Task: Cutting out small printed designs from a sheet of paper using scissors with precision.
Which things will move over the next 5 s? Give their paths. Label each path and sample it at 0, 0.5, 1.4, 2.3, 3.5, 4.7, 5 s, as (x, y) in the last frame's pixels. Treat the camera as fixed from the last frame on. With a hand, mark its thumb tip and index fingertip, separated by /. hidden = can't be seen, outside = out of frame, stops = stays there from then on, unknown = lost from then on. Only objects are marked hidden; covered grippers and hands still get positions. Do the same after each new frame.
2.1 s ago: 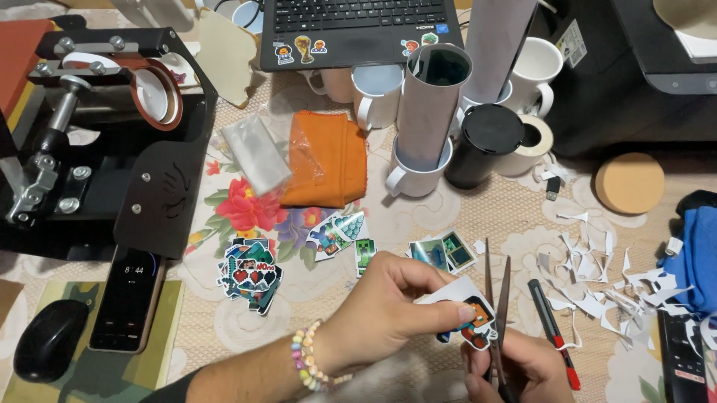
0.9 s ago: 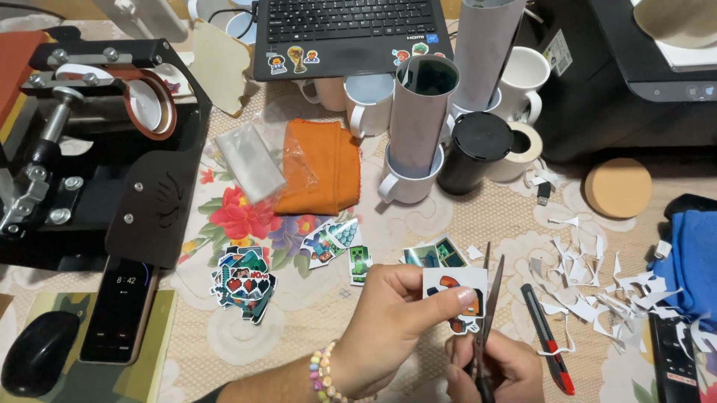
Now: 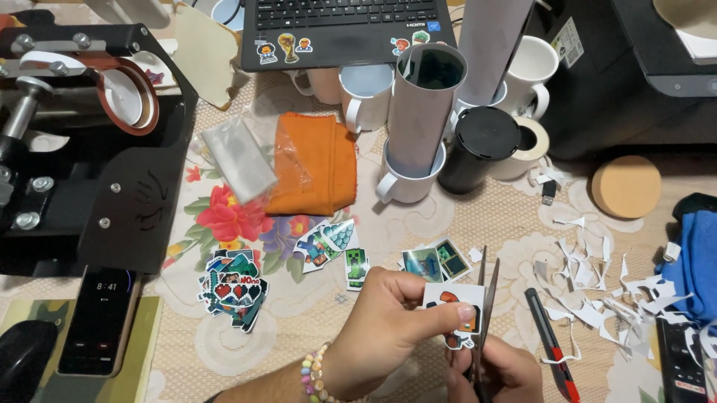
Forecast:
printed Minecraft character sticker: (455, 312) (463, 313) (454, 311) (462, 293) (458, 299) (451, 299) (449, 297)
left hand: (472, 313)/(402, 322) (476, 317)/(460, 338) (470, 325)/(460, 331) (473, 303)/(465, 342) (460, 314)/(452, 318) (453, 311)/(440, 296) (452, 285)/(441, 299)
right hand: (449, 360)/(447, 349) (450, 355)/(449, 334) (451, 370)/(458, 369) (445, 352)/(461, 366) (446, 369)/(463, 371) (439, 365)/(459, 371) (436, 368)/(459, 372)

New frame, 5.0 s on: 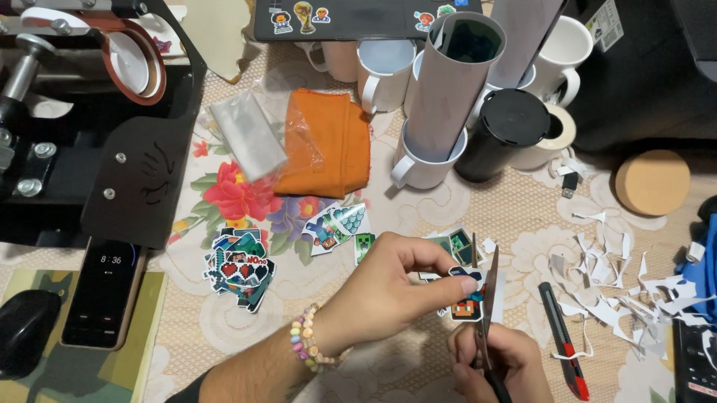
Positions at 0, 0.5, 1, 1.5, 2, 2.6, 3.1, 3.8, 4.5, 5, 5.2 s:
black-handled scissors: (482, 330) (479, 327) (481, 324) (494, 323) (498, 321) (495, 322) (501, 325) (499, 325) (506, 321) (496, 317) (499, 317)
printed Minecraft character sticker: (470, 293) (466, 295) (469, 297) (485, 297) (491, 297) (488, 296) (489, 304) (482, 308) (487, 300) (477, 289) (479, 290)
left hand: (475, 282)/(462, 295) (472, 285)/(460, 298) (475, 287)/(468, 300) (487, 290)/(482, 298) (490, 293)/(482, 322) (488, 293)/(476, 316) (490, 302)/(483, 303) (480, 304)/(471, 310) (500, 315)/(500, 298) (484, 294)/(481, 317) (486, 296)/(483, 317)
right hand: (447, 363)/(471, 368) (444, 361)/(467, 364) (446, 360)/(465, 363) (457, 350)/(472, 355) (455, 341)/(471, 350) (457, 341)/(467, 349) (465, 350)/(473, 348) (465, 354)/(472, 357) (469, 352)/(476, 354) (458, 340)/(476, 350) (461, 338)/(473, 343)

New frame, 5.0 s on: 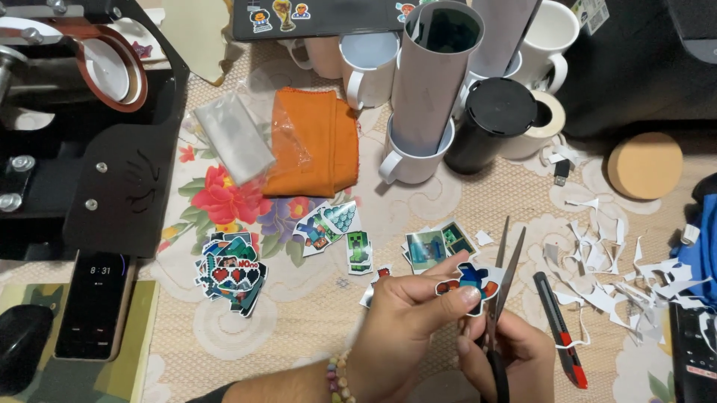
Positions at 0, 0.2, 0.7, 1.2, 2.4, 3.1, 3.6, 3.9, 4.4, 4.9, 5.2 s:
printed Minecraft character sticker: (470, 290) (473, 291) (474, 292) (463, 289) (476, 287) (475, 294) (471, 295) (487, 288) (482, 287) stops
left hand: (478, 294)/(476, 318) (481, 297)/(477, 319) (483, 298)/(470, 327) (469, 299)/(476, 283) (479, 297)/(466, 321) (480, 306)/(469, 317) (473, 309)/(464, 310) (496, 311)/(472, 341) (485, 303)/(468, 333) stops
right hand: (455, 341)/(474, 349) (458, 338)/(471, 342) (461, 341)/(473, 341) (454, 350)/(468, 351) (452, 349)/(471, 349) (455, 354)/(474, 359) (456, 354)/(472, 358) (461, 346)/(480, 349) (455, 343)/(470, 345) (458, 350)/(474, 353) (456, 355)/(473, 355)

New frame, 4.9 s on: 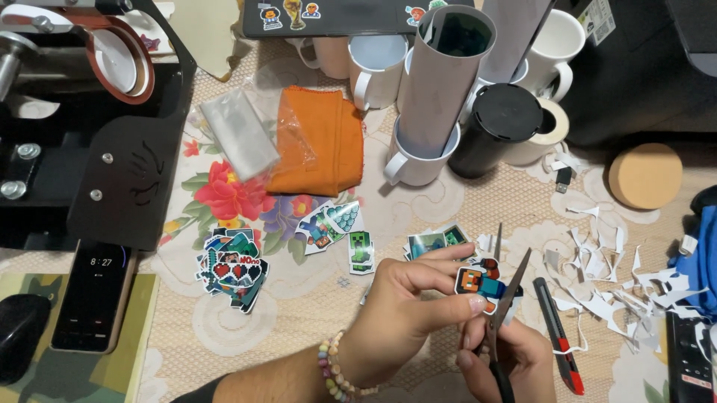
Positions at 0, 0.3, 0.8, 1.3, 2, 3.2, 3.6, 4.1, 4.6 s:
black-handled scissors: (493, 325) (492, 326) (488, 320) (488, 318) (495, 317) (495, 315) (498, 310) (497, 312) (500, 317)
printed Minecraft character sticker: (485, 287) (484, 287) (470, 287) (468, 289) (477, 298) (478, 297) (478, 289) (476, 296) (475, 296)
left hand: (489, 298)/(467, 335) (487, 301)/(467, 331) (475, 280)/(475, 279) (474, 282)/(474, 278) (477, 293)/(475, 289) (478, 292)/(471, 292) (486, 293)/(479, 323) (485, 303)/(491, 294) (484, 306)/(484, 297)
right hand: (456, 349)/(472, 351) (455, 353)/(471, 354) (451, 348)/(467, 347) (452, 347)/(465, 345) (460, 343)/(473, 349) (460, 336)/(474, 350) (461, 331)/(474, 343) (462, 333)/(462, 309) (465, 339)/(475, 340)

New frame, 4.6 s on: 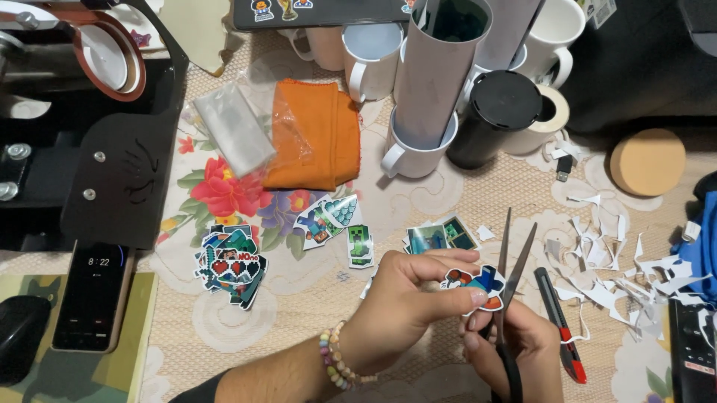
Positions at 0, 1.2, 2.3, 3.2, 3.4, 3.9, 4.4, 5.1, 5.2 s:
black-handled scissors: (500, 309) (490, 319) (488, 319) (480, 325) (480, 323) (492, 317) (493, 317) (493, 304) (516, 301)
printed Minecraft character sticker: (474, 289) (458, 287) (462, 290) (446, 299) (447, 298) (460, 300) (465, 306) (467, 300) (465, 294)
left hand: (483, 299)/(483, 290) (465, 296)/(468, 289) (469, 292)/(455, 305) (456, 305)/(436, 310) (457, 307)/(441, 309) (467, 310)/(472, 301) (474, 315)/(472, 307) (474, 307)/(479, 297) (472, 301)/(472, 290)
right hand: (465, 332)/(475, 333) (458, 354)/(469, 349) (455, 351)/(467, 350) (463, 365)/(470, 362) (458, 366)/(468, 363) (463, 348)/(475, 351) (459, 349)/(467, 347) (459, 336)/(465, 336) (475, 322)/(482, 326)

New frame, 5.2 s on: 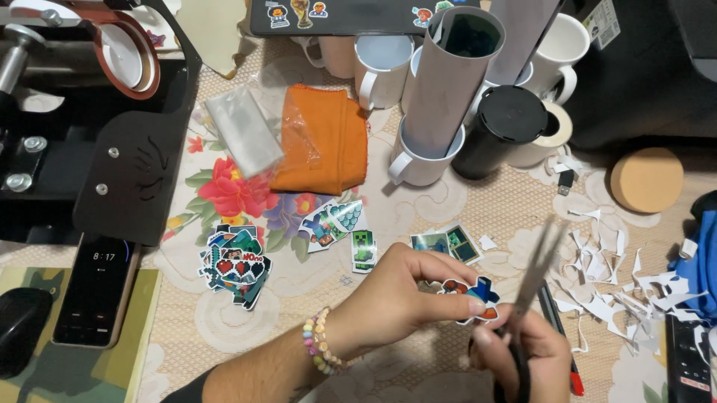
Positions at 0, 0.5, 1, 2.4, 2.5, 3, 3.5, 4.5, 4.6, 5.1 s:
black-handled scissors: (519, 310) (537, 301) (554, 306) (495, 329) (495, 330) (493, 331) (490, 340) (475, 341) stops
printed Minecraft character sticker: (472, 300) (477, 303) (497, 288) (500, 294) (500, 294) (498, 294) (496, 305) (492, 316) stops
left hand: (479, 307)/(478, 296) (486, 302)/(467, 313) (488, 303)/(478, 306) (487, 310)/(487, 327) (488, 312)/(488, 326) (490, 311)/(475, 335) (488, 322)/(472, 352) (471, 328)/(465, 341) (469, 325)/(466, 333) (475, 329)/(466, 341)
right hand: (478, 329)/(484, 334) (492, 317)/(507, 315) (506, 310)/(526, 312) (450, 344)/(455, 327) (452, 345)/(458, 335) (452, 346)/(467, 351) (454, 364)/(467, 362) (445, 377)/(462, 377) (442, 379)/(460, 375) (452, 384)/(479, 337)

